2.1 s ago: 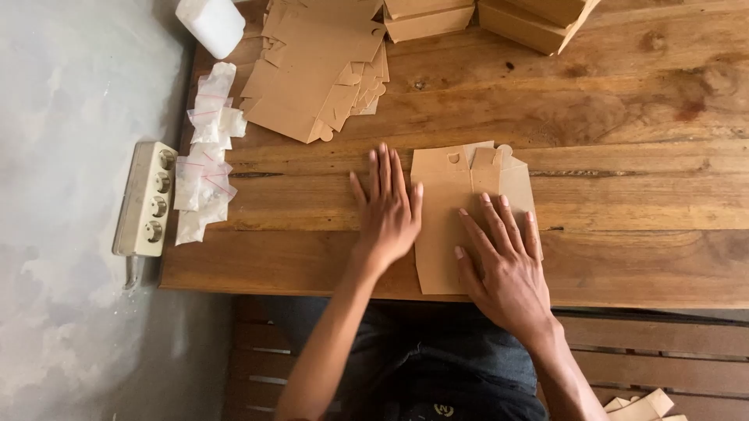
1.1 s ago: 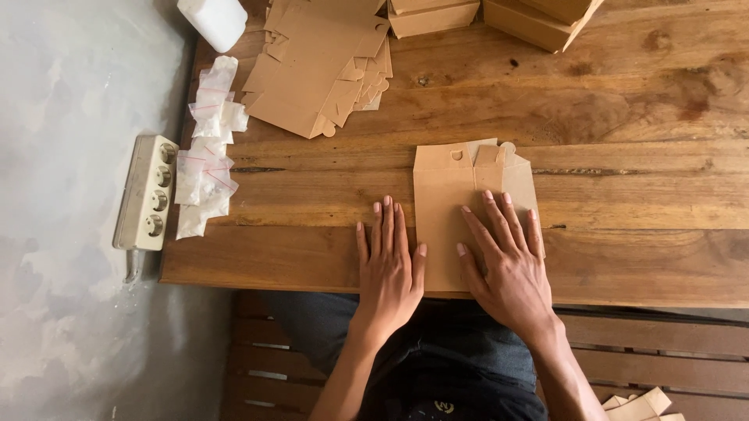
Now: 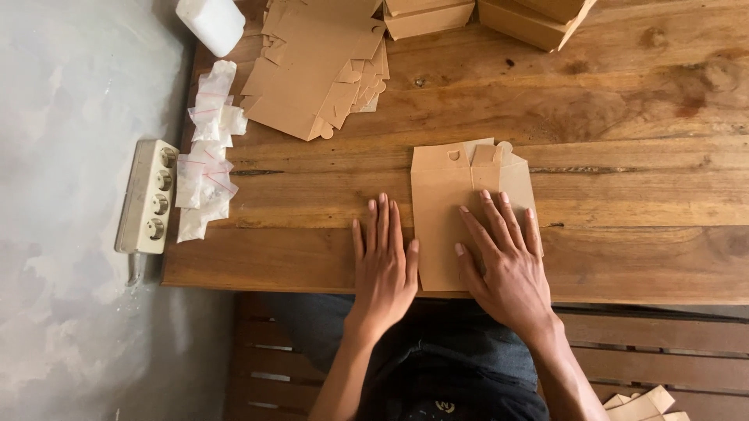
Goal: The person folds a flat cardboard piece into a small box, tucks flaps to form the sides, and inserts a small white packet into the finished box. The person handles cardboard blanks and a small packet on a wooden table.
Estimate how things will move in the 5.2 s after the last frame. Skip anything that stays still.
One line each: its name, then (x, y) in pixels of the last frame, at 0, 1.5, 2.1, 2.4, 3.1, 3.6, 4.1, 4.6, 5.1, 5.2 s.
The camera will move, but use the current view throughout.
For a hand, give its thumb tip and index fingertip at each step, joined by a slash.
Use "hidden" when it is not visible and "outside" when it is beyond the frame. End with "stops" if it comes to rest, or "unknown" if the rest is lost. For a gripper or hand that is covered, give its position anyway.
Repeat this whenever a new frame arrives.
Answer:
brown cardboard box blank: (470, 215) (473, 213) (469, 210) (428, 205) (417, 168) (412, 165) (416, 160) (408, 154) stops
left hand: (415, 241)/(395, 203) (480, 242)/(486, 158) (448, 218)/(421, 122) (404, 213)/(383, 152) (464, 251)/(479, 131) (458, 200)/(473, 163) (448, 164)/(442, 172) (443, 155)/(441, 164) (452, 165)/(456, 171) (452, 164)/(455, 169)
right hand: (457, 250)/(458, 211) (504, 235)/(533, 194) (504, 238)/(520, 199) (480, 241)/(485, 203) (502, 118)/(496, 95) (520, 148)/(494, 137) (532, 189)/(502, 169) (504, 166)/(494, 145) (473, 183)/(483, 177) (471, 178)/(482, 176)

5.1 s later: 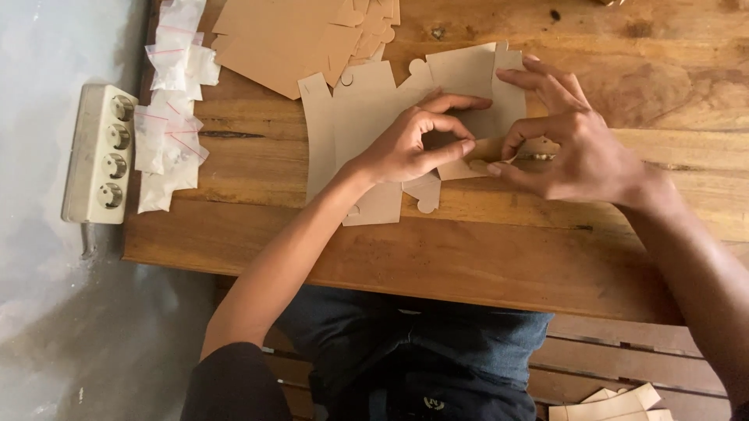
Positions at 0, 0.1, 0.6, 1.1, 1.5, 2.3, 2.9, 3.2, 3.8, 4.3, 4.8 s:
brown cardboard box blank: (412, 134) (412, 133) (414, 132) (414, 134) (416, 133) (415, 132) (414, 133) (416, 131) (427, 120) (436, 125) (434, 126)
left hand: (473, 148)/(475, 155) (473, 146)/(475, 152) (473, 148)/(475, 157) (475, 150)/(476, 158) (476, 155)/(478, 157) (481, 159)/(475, 157) (482, 160)/(472, 158) (464, 193)/(476, 141) (445, 175)/(443, 172) (467, 173)/(442, 163) (465, 172)/(446, 140)
right hand: (496, 172)/(509, 165) (494, 165)/(508, 164) (508, 167)/(517, 165) (499, 165)/(516, 166) (499, 169)/(499, 156) (487, 170)/(492, 161) (486, 175)/(491, 165) (489, 174)/(496, 164) (488, 161)/(496, 156) (490, 155)/(493, 166) (488, 158)/(486, 165)

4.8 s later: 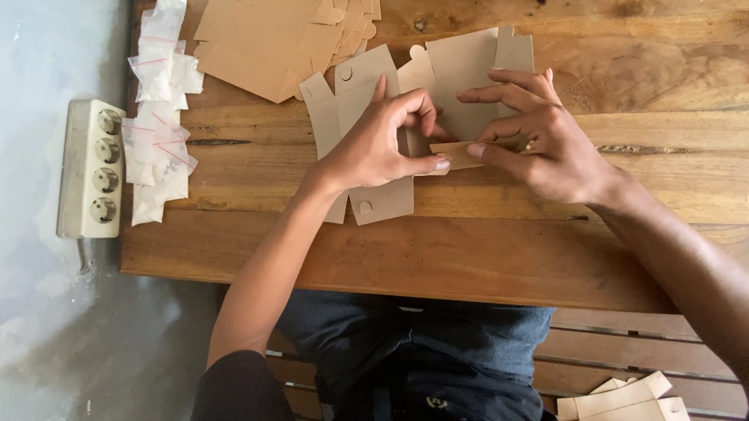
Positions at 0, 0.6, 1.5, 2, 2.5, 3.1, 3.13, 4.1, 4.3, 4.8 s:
brown cardboard box blank: (417, 123) (418, 123) (418, 120) (415, 121) (417, 109) (425, 110) (425, 110) (430, 108) stops
left hand: (450, 168)/(429, 137) (450, 170)/(430, 139) (470, 174)/(443, 152) (447, 178)/(449, 153) (452, 171)/(450, 145) (447, 177)/(448, 141) (447, 177)/(448, 141) (455, 164)/(449, 165) (459, 169)/(447, 168) (461, 170)/(449, 163)
right hand: (474, 153)/(472, 160) (472, 151)/(470, 152) (464, 167)/(459, 165) (458, 169)/(459, 166) (457, 173)/(459, 163) (458, 178)/(465, 164) (459, 177)/(465, 165) (478, 163)/(476, 154) stops

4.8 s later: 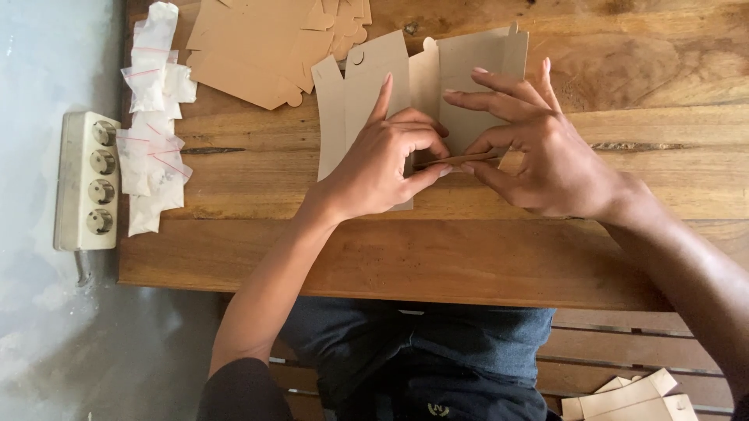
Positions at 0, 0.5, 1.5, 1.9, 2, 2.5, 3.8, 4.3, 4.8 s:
brown cardboard box blank: (421, 111) (430, 111) (447, 136) (441, 118) (448, 114) (510, 104) (528, 94) stops
left hand: (454, 173)/(441, 166) (446, 176)/(439, 172) (391, 88)/(386, 116) (373, 80)/(365, 98) (365, 59)/(372, 55) (387, 86)/(399, 71) (446, 127)/(422, 133) (454, 139)/(436, 139) (458, 151)/(433, 146)
right hand: (471, 166)/(465, 172) (579, 56)/(531, 46) (470, 272)/(422, 185) (475, 227)/(425, 204) (470, 213)/(439, 209) (456, 183)/(452, 173) (473, 130)/(474, 134) (467, 134)/(468, 141) (456, 143)/(459, 143)

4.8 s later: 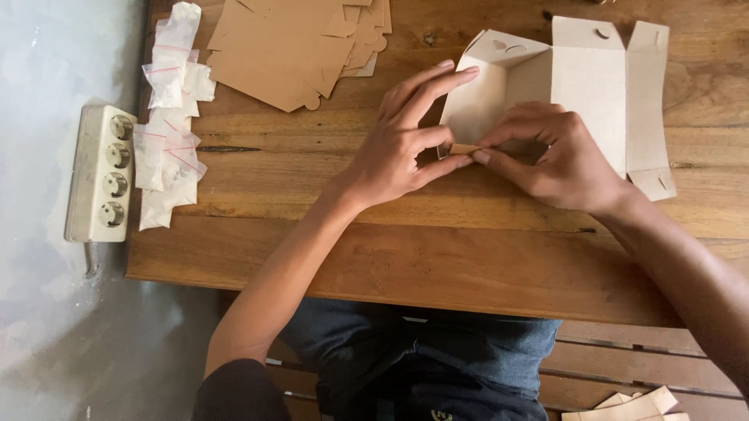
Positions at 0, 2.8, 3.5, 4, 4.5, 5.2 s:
brown cardboard box blank: (548, 105) (557, 97) (535, 105) (508, 81) (512, 80) (508, 87)
left hand: (473, 161)/(448, 154) (491, 155)/(466, 159) (482, 155)/(445, 156) (468, 141)/(460, 136) (459, 127)/(459, 134) (464, 134)/(460, 143)

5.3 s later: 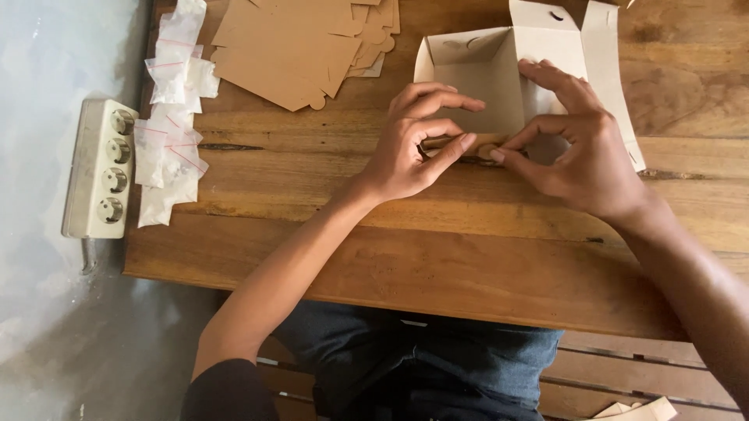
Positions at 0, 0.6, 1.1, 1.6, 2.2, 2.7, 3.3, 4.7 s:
brown cardboard box blank: (518, 91) (521, 93) (522, 93) (532, 99) (537, 106) (538, 106) (545, 109) (523, 126)
left hand: (472, 142)/(469, 151) (477, 150)/(478, 156) (478, 153)/(480, 156) (486, 167)/(487, 160) (493, 169)/(486, 164) (494, 174)/(487, 162) (476, 178)/(473, 150) (442, 109)/(438, 80)
right hand: (499, 154)/(506, 148) (497, 158)/(499, 150) (488, 163)/(501, 155) (492, 165)/(495, 161) (503, 175)/(497, 172) (507, 178)/(500, 173) (521, 175)/(517, 164) (502, 202)/(491, 196)

